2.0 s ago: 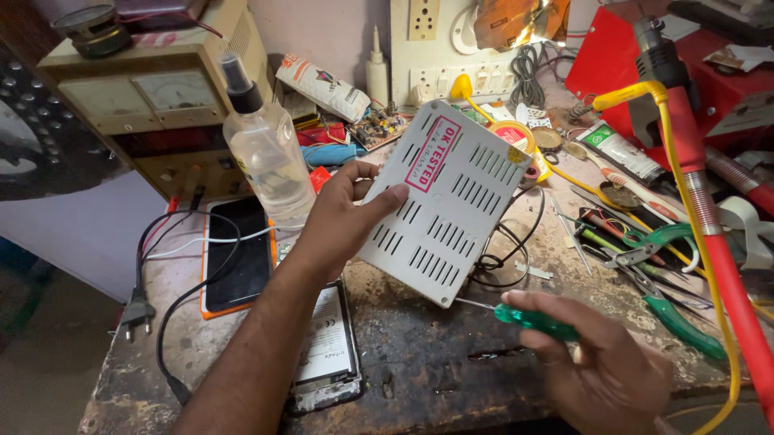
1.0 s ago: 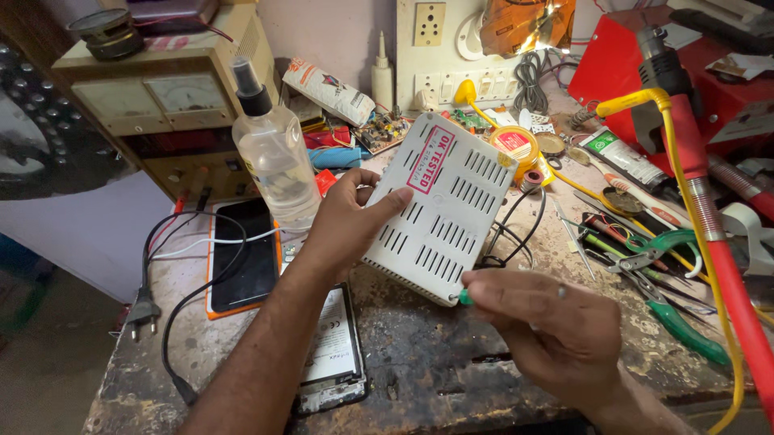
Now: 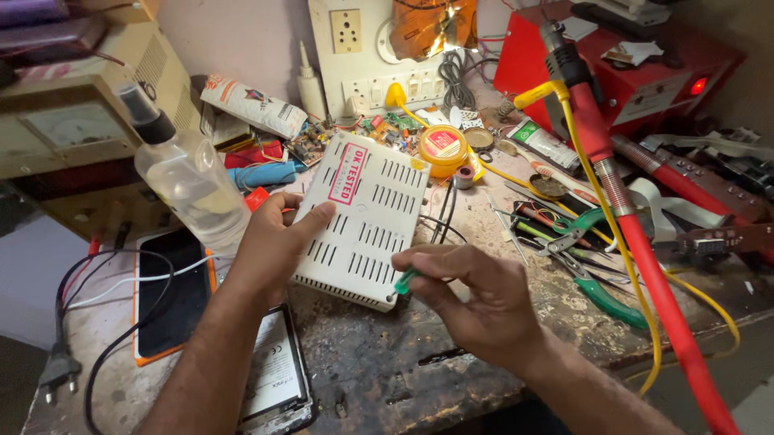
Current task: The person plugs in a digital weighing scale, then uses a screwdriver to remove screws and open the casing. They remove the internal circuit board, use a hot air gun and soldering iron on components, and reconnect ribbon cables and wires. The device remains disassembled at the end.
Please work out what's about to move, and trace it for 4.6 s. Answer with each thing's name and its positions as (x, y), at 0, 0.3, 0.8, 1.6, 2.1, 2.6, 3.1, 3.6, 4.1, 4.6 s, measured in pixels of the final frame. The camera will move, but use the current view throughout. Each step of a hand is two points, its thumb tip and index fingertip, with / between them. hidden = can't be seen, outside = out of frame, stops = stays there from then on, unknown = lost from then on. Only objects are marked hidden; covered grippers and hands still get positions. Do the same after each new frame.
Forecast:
white vented device casing: (360, 220) (315, 194) (333, 217) (459, 210) (459, 210) (459, 210) (459, 210) (459, 210) (455, 175) (429, 126)
green-handled screwdriver: (405, 282) (351, 254) (379, 238) (446, 163) (486, 159) (484, 176) (523, 163) (515, 168) (528, 154) (501, 163)
left hand: (330, 203)/(317, 199) (290, 181)/(283, 182) (307, 202)/(291, 210) (434, 199)/(433, 220) (398, 164)/(384, 169) (463, 195)/(441, 189) (446, 186)/(450, 189) (484, 196)/(475, 193) (456, 197)/(373, 176) (426, 147)/(384, 142)
right hand: (413, 295)/(421, 267) (357, 257)/(368, 230) (385, 236)/(386, 193) (475, 127)/(466, 95) (528, 138)/(525, 132) (527, 156)/(522, 153) (564, 141)/(557, 135) (553, 137)/(546, 134) (536, 137)/(540, 91) (510, 169)/(521, 117)

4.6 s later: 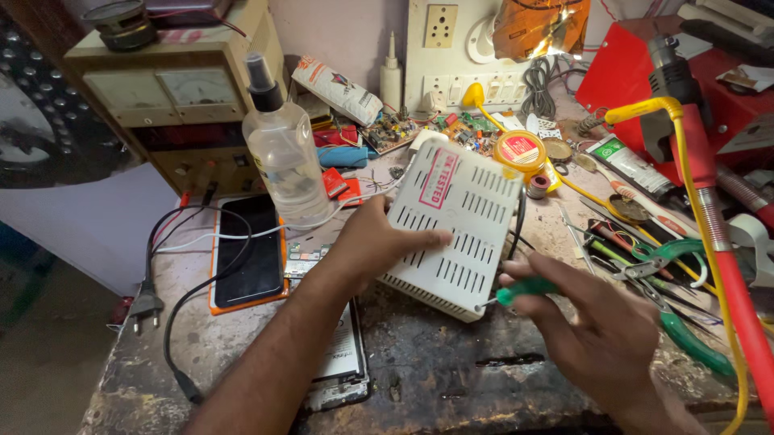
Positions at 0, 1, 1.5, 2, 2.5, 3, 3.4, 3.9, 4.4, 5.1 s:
white vented device casing: (450, 226) (446, 173) (437, 161) (437, 179) (440, 175) (437, 169) (436, 168) (454, 156) (448, 134) (468, 131)
green-handled screwdriver: (510, 292) (477, 265) (468, 234) (474, 259) (474, 255) (465, 252) (465, 250) (488, 243) (489, 227) (484, 231)
left hand: (446, 240)/(410, 215) (434, 197)/(408, 163) (428, 184)/(399, 156) (427, 198)/(396, 169) (427, 198)/(398, 168) (407, 156)/(395, 160) (385, 146)/(397, 166) (404, 136)/(410, 150) (400, 121)/(407, 130) (412, 123)/(420, 125)
right hand: (520, 298)/(539, 253) (474, 282)/(497, 261) (481, 251)/(482, 224) (489, 274)/(490, 243) (488, 282)/(492, 254) (492, 276)/(477, 257) (480, 273)/(481, 243) (496, 273)/(497, 245) (502, 257)/(501, 228) (490, 277)/(482, 243)

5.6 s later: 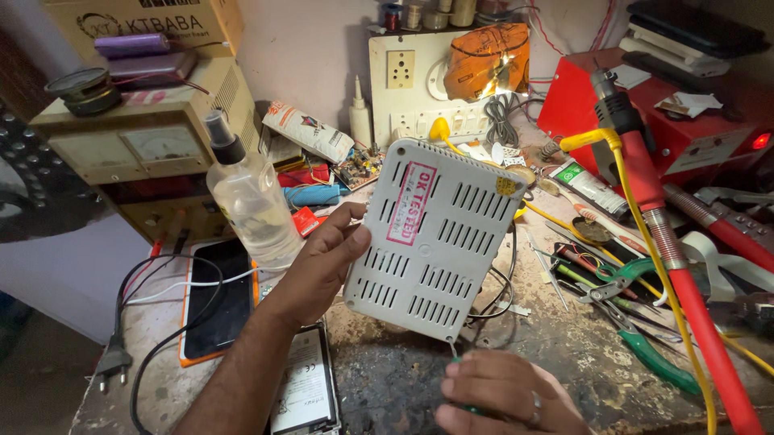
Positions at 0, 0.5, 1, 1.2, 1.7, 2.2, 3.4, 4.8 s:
white vented device casing: (432, 238) (418, 239) (385, 234) (387, 235) (401, 243) (420, 252) (411, 286) (413, 293)
green-handled screwdriver: (460, 366) (571, 299) (487, 198) (495, 201) (507, 175) (524, 172) (477, 204) (483, 209)
left hand: (365, 230)/(380, 219) (349, 228)/(367, 214) (319, 230)/(335, 210) (324, 236)/(341, 217) (354, 260)/(354, 212) (376, 261)/(378, 222) (389, 256)/(398, 262) (385, 266)/(400, 271)
right hand: (460, 426)/(447, 411) (572, 311)/(579, 275) (493, 216)/(527, 208) (493, 215)/(527, 201) (502, 182)/(544, 173) (529, 179)/(541, 153) (476, 184)/(473, 171) (483, 193)/(480, 173)

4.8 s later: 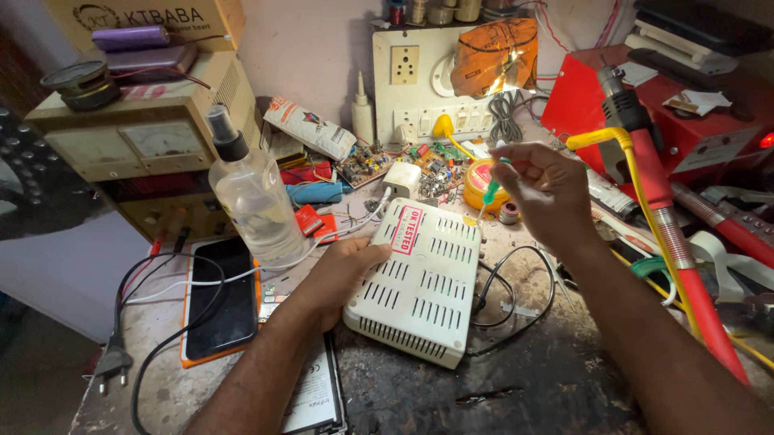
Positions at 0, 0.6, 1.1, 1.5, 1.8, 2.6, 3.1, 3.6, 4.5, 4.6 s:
white vented device casing: (417, 279) (413, 277) (410, 278) (410, 278) (411, 277) (422, 230) (418, 205) (425, 260) (437, 229) (430, 227)
green-handled screwdriver: (492, 190) (486, 185) (482, 187) (486, 193) (484, 187) (547, 160) (591, 133) (592, 137) (582, 155) (586, 157)
black power cord: (510, 294) (510, 294) (510, 294) (510, 294) (510, 294) (510, 294) (449, 281) (453, 287) (459, 298) (456, 301)
left hand: (389, 251)/(404, 256) (386, 248)/(402, 254) (384, 248)/(399, 255) (381, 247)/(396, 254) (385, 245)/(401, 248) (377, 235)/(374, 182) (383, 263)/(367, 190) (407, 288)/(435, 248) (406, 272)/(397, 207) (402, 272)/(388, 208)
right hand: (492, 173)/(488, 153) (488, 174)/(480, 153) (485, 176)/(475, 154) (482, 178)/(477, 150) (489, 173)/(484, 148) (590, 164)/(632, 144) (653, 110)/(676, 104) (640, 107)/(662, 102) (626, 135)/(655, 126) (634, 140)/(665, 129)

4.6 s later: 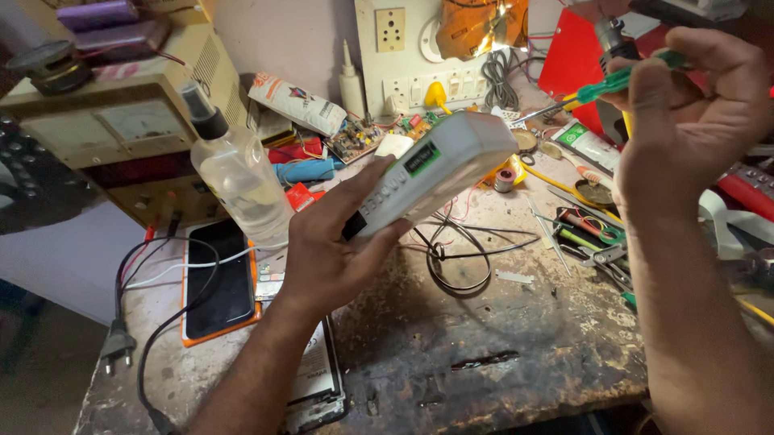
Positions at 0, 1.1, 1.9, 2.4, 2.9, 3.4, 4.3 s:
white vented device casing: (429, 176) (402, 180) (409, 169) (406, 160) (390, 152) (369, 125) (343, 124)
green-handled screwdriver: (593, 93) (532, 223) (537, 186) (517, 202) (512, 205) (526, 223) (526, 223)
black power cord: (460, 254) (521, 265) (521, 265) (521, 265) (482, 174) (493, 184) (508, 224)
left hand: (403, 226)/(385, 158) (357, 180)/(356, 158) (354, 175)/(348, 140) (362, 163)/(355, 143) (334, 153)/(339, 136) (314, 148)/(314, 130) (284, 163)/(289, 142)
right hand: (644, 69)/(677, 56) (531, 212)/(553, 184) (522, 192)/(525, 176) (485, 204)/(488, 187) (478, 217)/(487, 188) (517, 198)/(522, 182) (560, 266)/(563, 253)

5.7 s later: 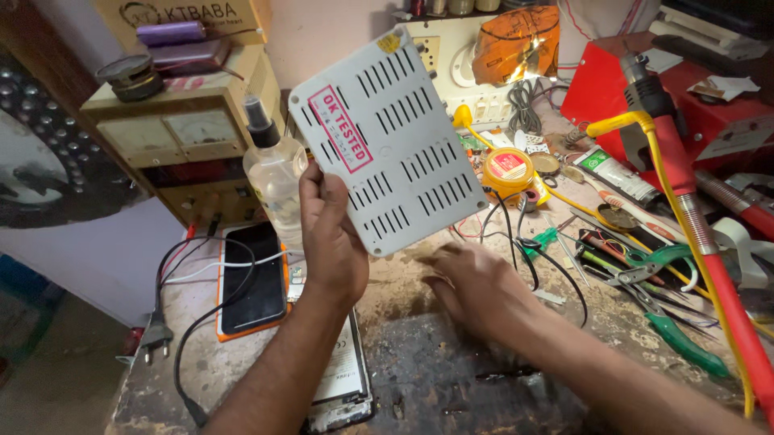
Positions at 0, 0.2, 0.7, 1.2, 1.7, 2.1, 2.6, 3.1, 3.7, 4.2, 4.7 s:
white vented device casing: (387, 143) (403, 157) (431, 211) (440, 196) (459, 202) (434, 184) (438, 196) (412, 175) (471, 365) (458, 337) (494, 301)
green plastic cover: hidden hidden (453, 214) (463, 217) (475, 198) (531, 162) (688, 341) (574, 308) (202, 429) (223, 413) (223, 413)
black power cord: (520, 244) (520, 244) (534, 323) (539, 246) (539, 246) (539, 246) (539, 246) (539, 246) (539, 246) (539, 246) (616, 335)
left hand: (332, 178)/(328, 154) (342, 181)/(350, 159) (388, 195)/(414, 182) (455, 236)/(400, 139) (479, 253)/(421, 120) (450, 222)/(401, 106) (452, 215)/(380, 130) (496, 262)/(393, 170) (503, 404)/(390, 266) (483, 374)/(382, 247) (418, 264)/(418, 229)
right hand: (430, 278)/(426, 266) (514, 241)/(520, 225) (453, 255)/(427, 187) (488, 199)/(451, 113) (493, 229)/(447, 125) (557, 135)/(520, 62) outside outside outside outside/(607, 418) (615, 352)/(627, 340)

